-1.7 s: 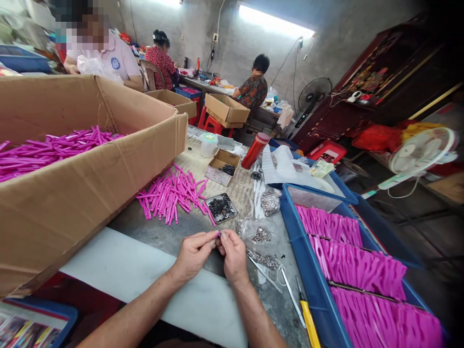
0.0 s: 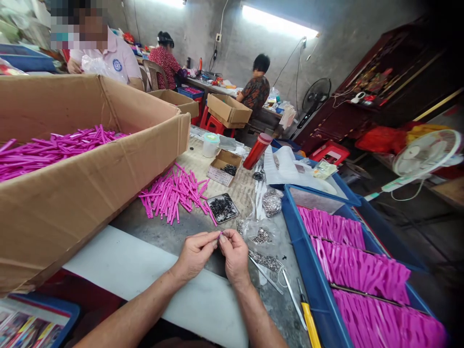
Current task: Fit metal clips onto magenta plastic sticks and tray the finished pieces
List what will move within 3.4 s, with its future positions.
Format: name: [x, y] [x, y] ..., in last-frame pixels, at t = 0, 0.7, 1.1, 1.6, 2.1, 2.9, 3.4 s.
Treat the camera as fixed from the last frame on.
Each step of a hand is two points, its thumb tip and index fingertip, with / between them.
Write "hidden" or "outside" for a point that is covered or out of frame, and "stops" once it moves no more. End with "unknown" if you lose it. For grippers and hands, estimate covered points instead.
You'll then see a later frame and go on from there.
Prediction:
magenta plastic stick: [220, 234] [220, 235] [220, 234] [220, 235] [219, 234] [224, 240] [233, 252]
left hand: [215, 242]/[224, 234] [215, 242]/[224, 235] [215, 242]/[224, 234] [215, 243]/[224, 235] [216, 242]/[223, 233] [221, 249]/[229, 239] [230, 264]/[238, 253]
right hand: [221, 235]/[220, 237] [224, 235]/[221, 240] [221, 235]/[221, 238] [222, 235]/[220, 240] [222, 235]/[219, 239] [227, 241]/[223, 245] [236, 254]/[230, 261]

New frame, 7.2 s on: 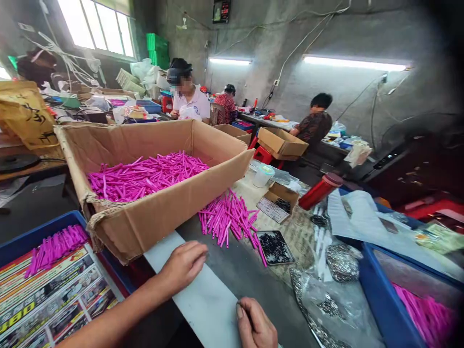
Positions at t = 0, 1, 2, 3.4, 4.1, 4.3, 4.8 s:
magenta plastic stick: hidden [231, 243] [267, 264] [257, 259] [254, 260] [257, 249] [260, 254]
left hand: [203, 255]/[208, 257] [220, 248]/[222, 253] [270, 251]/[266, 255] [265, 248]/[261, 256] [265, 248]/[260, 255] [266, 251]/[262, 255] [266, 259]/[269, 265]

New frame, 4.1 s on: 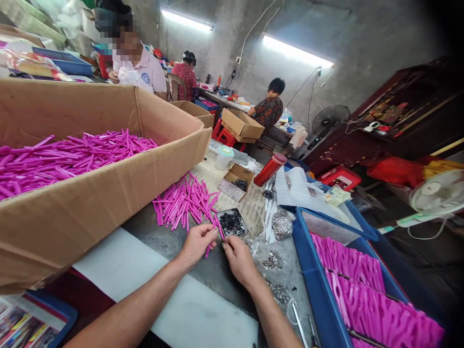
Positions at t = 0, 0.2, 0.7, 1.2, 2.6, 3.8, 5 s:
magenta plastic stick: [210, 245] [213, 233] [216, 237] [214, 237] [222, 238] stops
left hand: [220, 230]/[216, 238] [221, 233]/[217, 237] [222, 240]/[224, 245] [219, 241]/[221, 247] [221, 243]/[228, 248] [223, 244]/[226, 251] [229, 242]/[226, 247]

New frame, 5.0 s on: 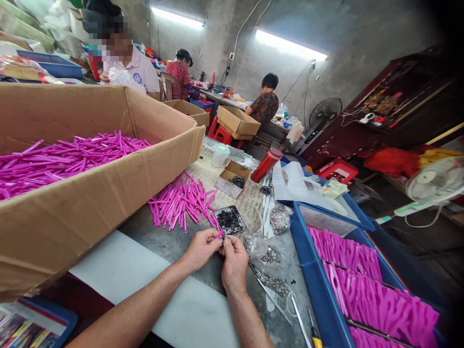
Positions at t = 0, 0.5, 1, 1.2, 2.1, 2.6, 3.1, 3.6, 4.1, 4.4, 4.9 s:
right hand: [226, 239]/[224, 239] [226, 241]/[223, 242] [228, 237]/[226, 237] [228, 237]/[226, 237] [230, 236]/[226, 238] [268, 245]/[264, 240] [270, 252]/[264, 256] [270, 254]/[265, 256] [274, 251]/[271, 257] [250, 277]/[243, 281] [247, 277]/[241, 278]

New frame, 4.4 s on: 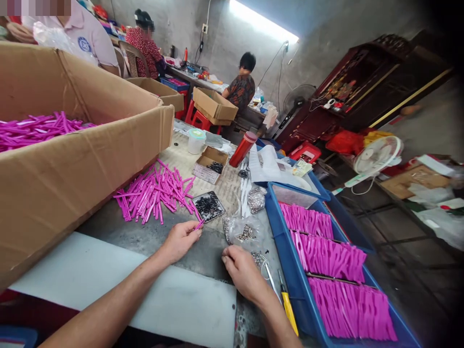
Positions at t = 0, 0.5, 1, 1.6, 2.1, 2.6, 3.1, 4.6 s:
magenta plastic stick: [199, 225] [199, 226] [198, 227] [199, 227] [199, 228] [201, 227] [220, 237] [235, 254]
left hand: [201, 232]/[202, 236] [201, 232]/[201, 238] [201, 232]/[202, 236] [201, 232]/[203, 235] [201, 233]/[205, 234] [201, 235]/[205, 221] [214, 248]/[224, 237] [230, 270]/[240, 256]
right hand: [227, 257]/[222, 261] [226, 257]/[221, 259] [225, 257]/[221, 259] [227, 257]/[221, 258] [227, 259]/[222, 261] [225, 249]/[223, 255] [233, 247]/[232, 250] [239, 255]/[231, 261]

